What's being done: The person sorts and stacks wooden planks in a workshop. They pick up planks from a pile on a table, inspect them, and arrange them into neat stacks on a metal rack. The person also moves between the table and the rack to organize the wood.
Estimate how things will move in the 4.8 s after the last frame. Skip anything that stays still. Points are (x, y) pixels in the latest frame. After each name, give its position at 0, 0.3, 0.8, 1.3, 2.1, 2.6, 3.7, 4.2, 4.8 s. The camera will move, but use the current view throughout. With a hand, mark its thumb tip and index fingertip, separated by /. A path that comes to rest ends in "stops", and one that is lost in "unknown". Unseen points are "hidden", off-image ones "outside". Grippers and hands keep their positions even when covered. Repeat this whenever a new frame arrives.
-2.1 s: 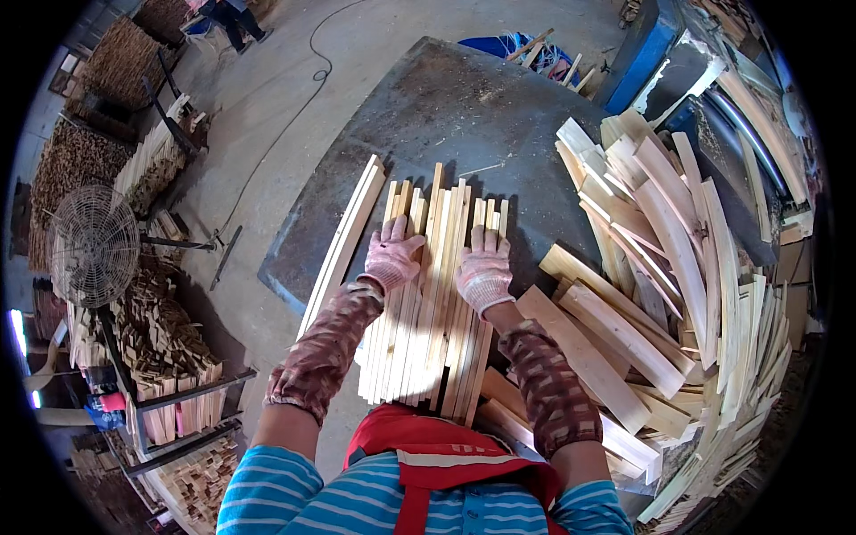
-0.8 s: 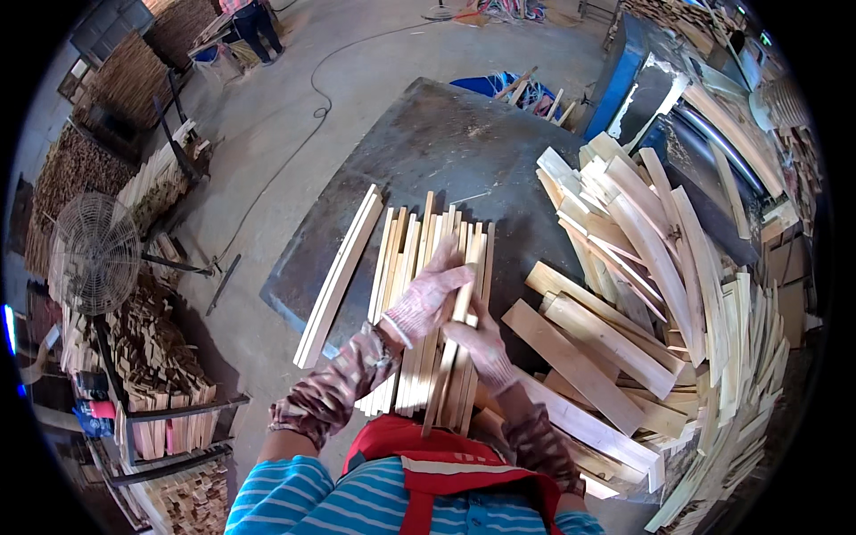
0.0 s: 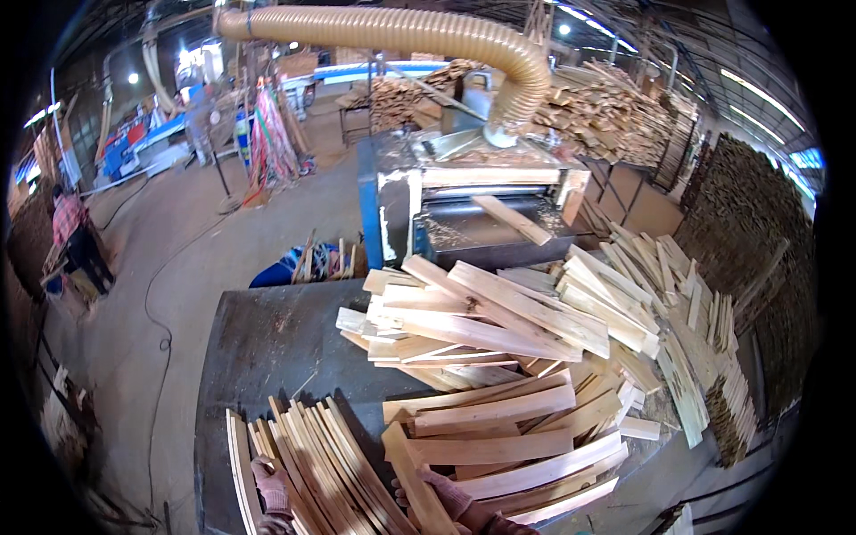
bundle of wooden slats: (325, 471) (325, 471) (325, 471) (325, 471) (321, 473) (257, 476) outside hidden outside
small bunch of short planks: (417, 479) (373, 466) (423, 426) (530, 425) stops
left hand: (280, 473)/(269, 462) (253, 452)/(246, 438) (313, 424)/(297, 401) (300, 511)/(284, 513) (321, 501)/(314, 493) (282, 526)/(260, 499) outside unknown
right hand: (417, 471)/(395, 482) (369, 467)/(362, 460) (421, 469)/(446, 415) (467, 458)/(460, 436) (364, 486)/(378, 474) (336, 502)/(344, 452) outside unknown

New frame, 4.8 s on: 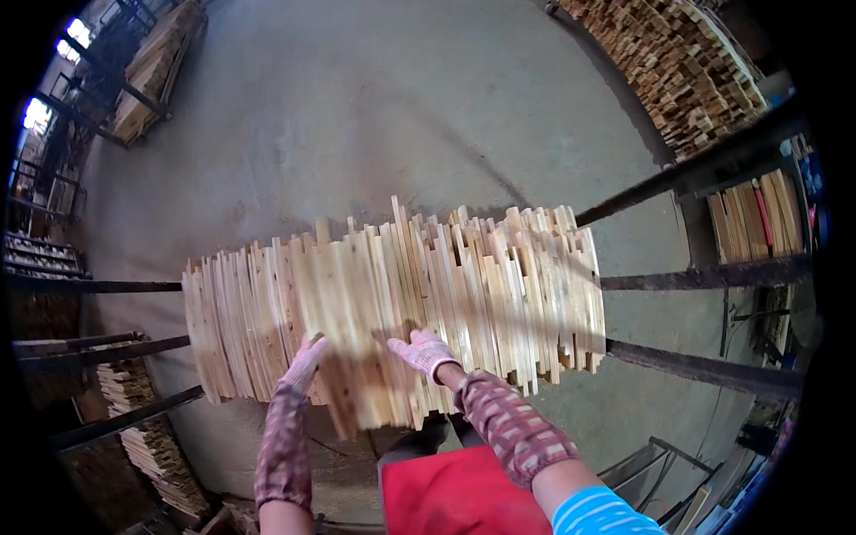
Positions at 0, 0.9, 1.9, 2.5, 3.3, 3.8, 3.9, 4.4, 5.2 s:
left hand: (321, 337)/(321, 335) (334, 334)/(321, 323) (341, 309)/(317, 296) (344, 305)/(320, 299) (586, 430)/(586, 411) (584, 513)/(581, 502) (583, 514)/(580, 505) outside outside
right hand: (390, 348)/(416, 340) (424, 338)/(446, 307) (349, 249)/(361, 219) (355, 263)/(358, 233) (560, 521)/(552, 519) outside outside outside outside

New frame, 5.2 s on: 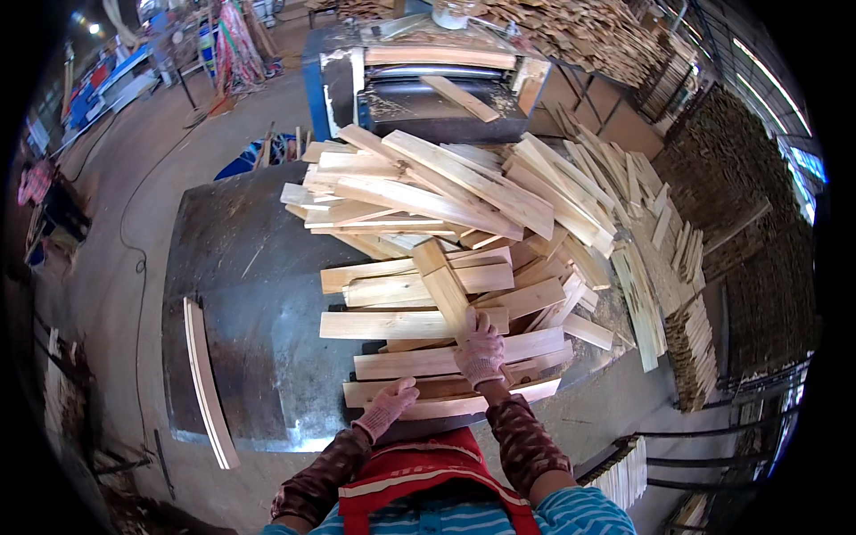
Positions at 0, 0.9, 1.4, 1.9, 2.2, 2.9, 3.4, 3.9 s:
small bunch of short planks: (444, 290) (337, 342) (291, 360) (274, 352) stops
long tan plank: hidden (424, 163) (436, 216) (312, 281) (288, 346) (291, 343) stops
pale smooth plank: hidden hidden hidden (470, 174) (452, 165) (433, 230) (364, 268) (344, 282)
left hand: (416, 389)/(412, 381) (332, 350)/(340, 341) (292, 369)/(268, 361) (325, 300)/(327, 297) (306, 372)/(292, 380) (324, 345)/(297, 328) (367, 285)/(381, 288) (332, 288)/(357, 289)
right hand: (461, 349)/(475, 311) (468, 210)/(469, 209) (455, 268)/(445, 264) (457, 231)/(468, 210) (493, 205)/(509, 184) (442, 308)/(467, 281) (458, 228)/(472, 203) (455, 235)/(462, 207)

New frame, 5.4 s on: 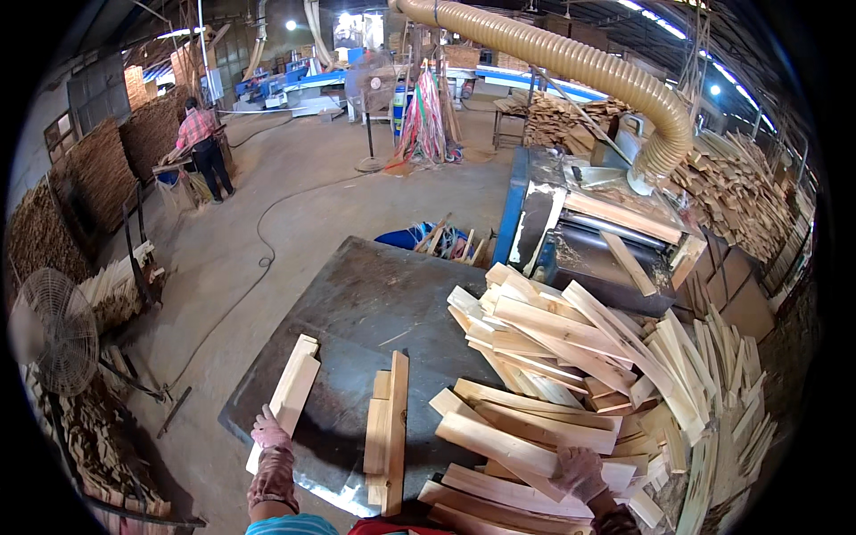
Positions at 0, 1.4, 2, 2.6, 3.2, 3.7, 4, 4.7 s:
pale smooth plank: (286, 412) (364, 423) stops
pinkish plank: (506, 452) (478, 375) (618, 425) (766, 340) hidden hidden hidden hidden
plank with dark streak: hidden (586, 333) (561, 408) (529, 429) (555, 431) (660, 433) (694, 479) hidden
wide knotty plank: hidden hidden (557, 360) (557, 360) (557, 360) (549, 366) (533, 371) (580, 391)
left hand: (276, 423)/(263, 408) (452, 446)/(456, 439) (524, 505)/(529, 492) (519, 430)/(503, 413) (532, 491)/(530, 485) (513, 433)/(499, 405) (518, 411)/(487, 392) (553, 432)/(543, 430)
right hand: (548, 480)/(561, 452) (594, 358)/(611, 354) (527, 478)/(570, 469) (764, 353)/(769, 345) (537, 468)/(565, 443) (645, 469)/(640, 461) (675, 506)/(676, 507) (688, 438)/(687, 420)

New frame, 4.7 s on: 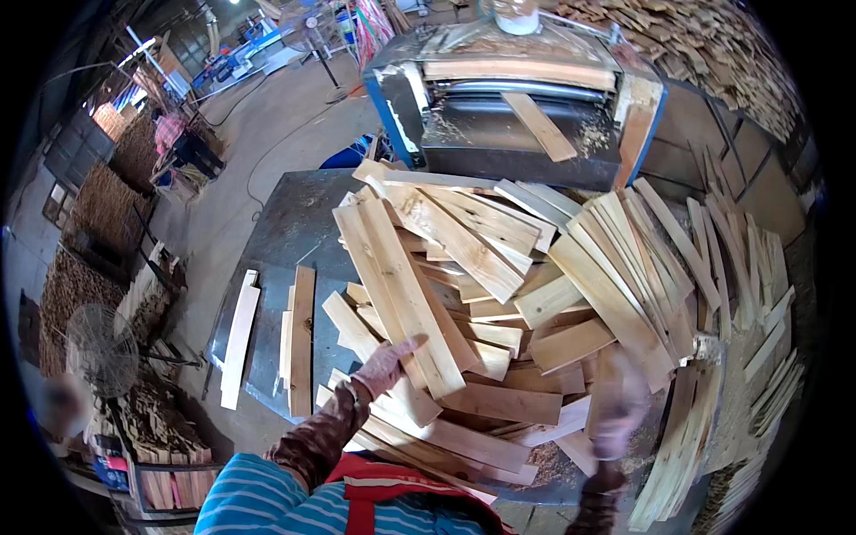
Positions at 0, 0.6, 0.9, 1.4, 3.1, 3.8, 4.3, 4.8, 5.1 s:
wide knotty plank: (399, 294) (338, 299) (274, 276) (266, 255) (269, 208) stops
light cream plank: hidden (438, 308) (429, 297) (443, 289) (234, 343) stops
narrow plank with knot: hidden hidden hidden (420, 286) (375, 269) (294, 229) (287, 214) stops
tan knotted plank: hidden hidden hidden hidden (436, 228) (426, 211) (363, 244) (289, 313) (274, 316)
left hand: (416, 342)/(423, 338) (353, 341)/(380, 353) (305, 341)/(323, 348) (257, 249)/(263, 249) (295, 341)/(295, 326) (287, 253)/(285, 245) (352, 341)/(364, 321) (307, 341)/(326, 340) (286, 325)/(310, 327)
right hand: (613, 393)/(623, 358) (451, 390)/(453, 373) (441, 383)/(455, 375) (427, 381)/(451, 350) (359, 374)/(385, 351) (482, 275)/(509, 242) (416, 318)/(445, 306) (402, 358)/(424, 334) (389, 383)/(412, 353)

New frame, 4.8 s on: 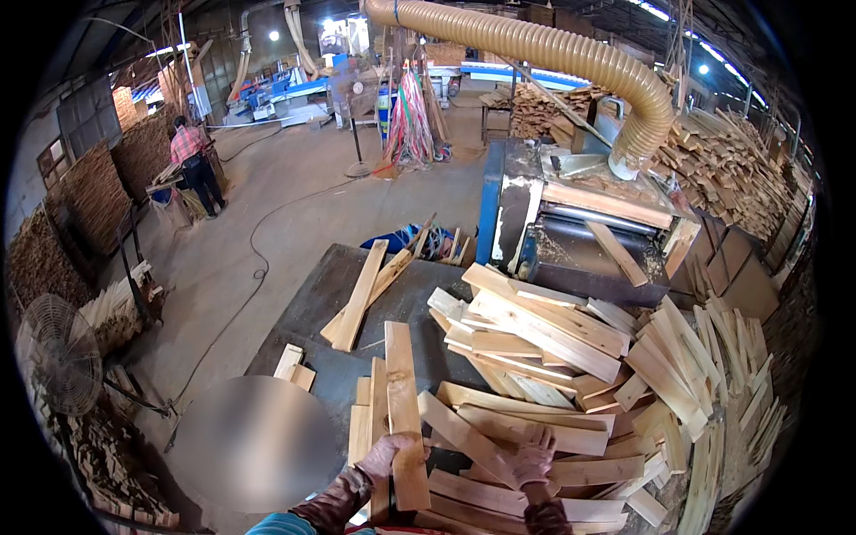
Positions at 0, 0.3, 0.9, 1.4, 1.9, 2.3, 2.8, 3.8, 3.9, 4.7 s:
tan knotted plank: (405, 415) (395, 419) (395, 433) (365, 420) (312, 423) (289, 428) (285, 434) (284, 444) stops
plain beige plank: (475, 445) (471, 446) (478, 433) (424, 453) (385, 427) (376, 433) stops
light yellowish plank: hidden hidden hidden hidden hidden (502, 432) (511, 428) (497, 412) (472, 399) (398, 395)
left hand: (409, 443)/(425, 440) (391, 427)/(414, 428) (390, 436)/(408, 442) (383, 452)/(385, 449) (316, 451)/(306, 448) (278, 463)/(271, 467) (291, 443)/(263, 431) (434, 472)/(432, 453) (470, 475)/(469, 456) (396, 412)/(421, 416)
right hand: (494, 452)/(517, 429) (478, 477)/(504, 448) (481, 462)/(485, 456) (472, 447)/(441, 456) (408, 449)/(410, 451) (425, 454)/(437, 442) (530, 436)/(557, 407) (516, 450)/(538, 429) (490, 448)/(514, 428) (546, 438)/(562, 420)

